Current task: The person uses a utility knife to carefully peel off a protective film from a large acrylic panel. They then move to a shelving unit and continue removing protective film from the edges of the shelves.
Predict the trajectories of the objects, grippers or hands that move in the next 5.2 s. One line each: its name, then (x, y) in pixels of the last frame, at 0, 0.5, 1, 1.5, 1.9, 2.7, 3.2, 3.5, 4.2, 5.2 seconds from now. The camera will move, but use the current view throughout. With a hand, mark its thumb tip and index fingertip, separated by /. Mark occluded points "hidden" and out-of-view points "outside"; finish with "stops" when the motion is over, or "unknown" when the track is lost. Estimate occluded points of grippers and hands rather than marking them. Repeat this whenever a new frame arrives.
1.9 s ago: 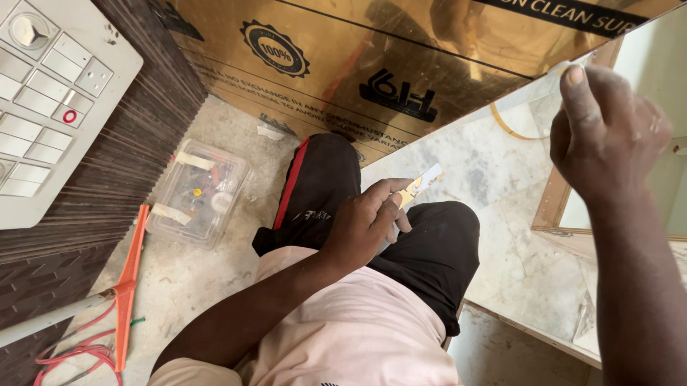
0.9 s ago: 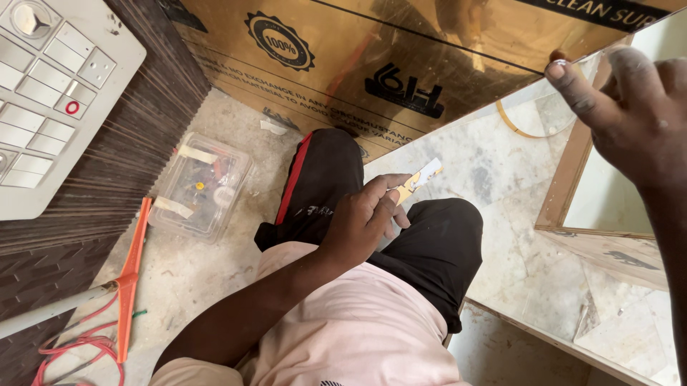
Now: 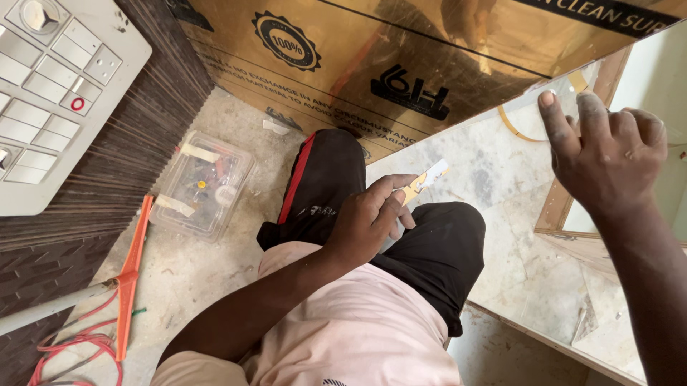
small gold strip with white tip: (423, 181) (429, 180) (432, 179) (430, 180) (432, 183) (424, 178) (432, 177) (429, 173) (412, 160) (413, 166)
left hand: (400, 193)/(414, 181) (407, 191)/(421, 178) (409, 191)/(423, 179) (407, 192)/(420, 180) (409, 193)/(423, 182) (401, 190)/(415, 179) (409, 188)/(423, 178) (405, 185)/(420, 173) (392, 175)/(407, 158) (398, 184)/(404, 159)
right hand: (572, 115)/(548, 95) (569, 108)/(536, 86) (584, 99)/(513, 89) (624, 117)/(562, 90) (546, 114)/(527, 98) (617, 82)/(602, 62) (610, 71)/(597, 29) (588, 92)/(553, 74) (491, 169)/(483, 131) (412, 188)/(440, 143)

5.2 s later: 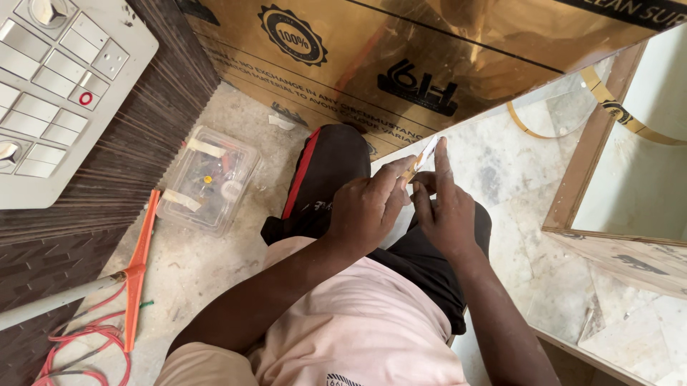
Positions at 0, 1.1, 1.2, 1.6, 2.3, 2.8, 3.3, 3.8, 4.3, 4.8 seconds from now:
small gold strip with white tip: (420, 163) (403, 156) (403, 157) (404, 156) (410, 159) (401, 154) (405, 157) (407, 161) stops
left hand: (404, 181)/(411, 156) (384, 174)/(396, 155) (383, 173)/(396, 155) (385, 173)/(397, 154) (390, 176)/(402, 157) (381, 172)/(394, 154) (385, 174)/(398, 155) stops
right hand: (418, 186)/(447, 140) (515, 127)/(522, 102) (525, 122)/(530, 94) (530, 127)/(527, 99) (534, 124)/(536, 88) (502, 139)/(499, 102) (524, 129)/(549, 95) (523, 138)/(525, 112) (526, 144)/(522, 106) (532, 123)/(520, 94)

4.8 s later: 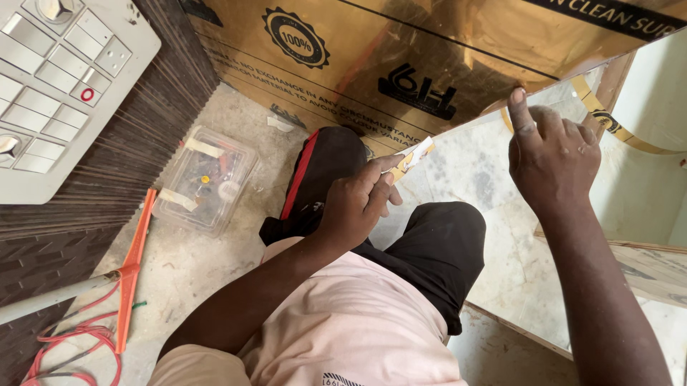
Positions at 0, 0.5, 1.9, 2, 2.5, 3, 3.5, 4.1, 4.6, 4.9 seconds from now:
small gold strip with white tip: (409, 161) (402, 159) (400, 138) (399, 137) (397, 159) (416, 171) (413, 180) (387, 165) (343, 153) (341, 148)
left hand: (390, 177)/(402, 158) (382, 174)/(395, 156) (375, 156)/(389, 135) (374, 155)/(388, 135) (376, 171)/(387, 157) (394, 184)/(405, 170) (399, 198)/(406, 176) (375, 184)/(378, 163) (328, 167)/(335, 153) (326, 163)/(332, 147)
right hand: (527, 127)/(516, 98) (495, 167)/(468, 139) (498, 146)/(473, 116) (487, 157)/(454, 130) (430, 211)/(440, 177) (413, 211)/(441, 167) (397, 215)/(422, 172) (414, 208)/(410, 186) (417, 158)/(404, 155) (408, 176)/(401, 172)

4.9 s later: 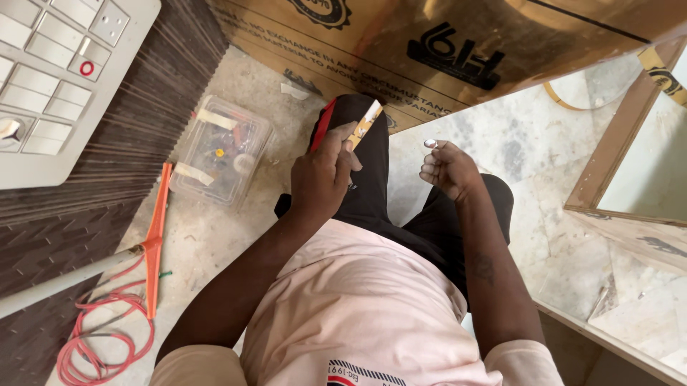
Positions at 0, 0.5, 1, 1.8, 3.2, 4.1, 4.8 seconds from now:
small gold strip with white tip: (365, 124) (364, 129) (352, 128) (362, 130) (441, 163) (437, 153) (444, 136)
left hand: (349, 142)/(355, 123) (348, 148)/(355, 129) (336, 149)/(342, 129) (345, 149)/(352, 130) (422, 175)/(434, 166) (429, 166)/(438, 150) (423, 155)/(438, 142)
right hand: (434, 150)/(427, 145) (430, 133)/(418, 132) (428, 127)/(418, 124) (445, 158)/(440, 152) (455, 177)/(490, 149) (459, 162)/(456, 130) (471, 170)/(471, 135)

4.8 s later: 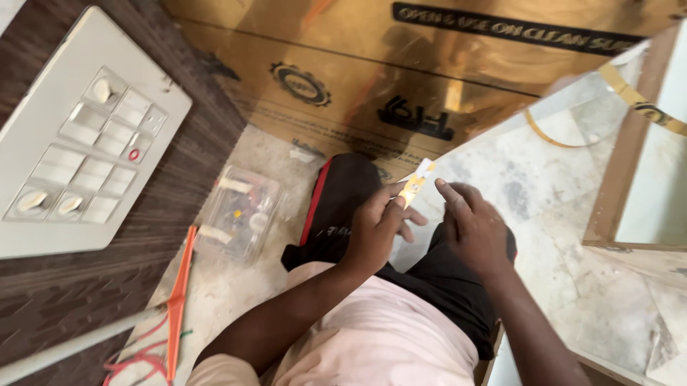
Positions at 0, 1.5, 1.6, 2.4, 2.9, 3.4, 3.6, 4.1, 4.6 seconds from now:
right hand: (449, 210)/(440, 179) (578, 124)/(614, 75) (579, 116)/(607, 73) (618, 111)/(621, 73) (608, 104)/(584, 64) (592, 123)/(559, 82) (589, 127)/(552, 85) (561, 152)/(530, 110) outside

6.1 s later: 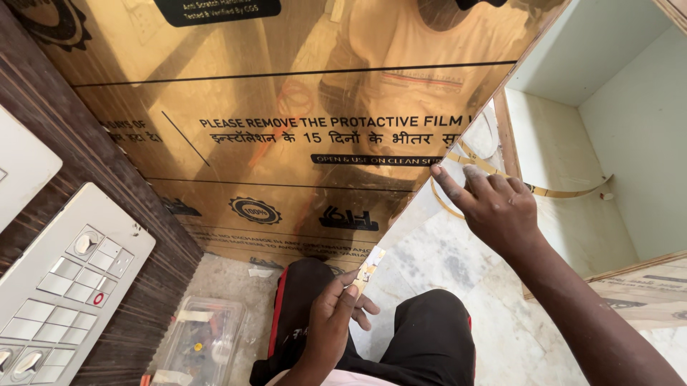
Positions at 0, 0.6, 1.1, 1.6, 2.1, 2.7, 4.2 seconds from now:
small gold strip with white tip: (367, 271) (368, 272) (367, 272) (377, 265) (379, 262) (382, 270) (451, 173)
left hand: (353, 284)/(366, 275) (352, 285)/(366, 274) (351, 287)/(366, 273) (359, 280)/(374, 266) (361, 278)/(376, 264) (362, 288)/(378, 273) (417, 203)/(432, 179)
right hand: (468, 186)/(436, 168) (475, 168)/(452, 135) (465, 192)/(441, 169) (501, 160)/(465, 133) (502, 137)/(471, 103) (499, 145)/(552, 90) (479, 68)/(517, 23)

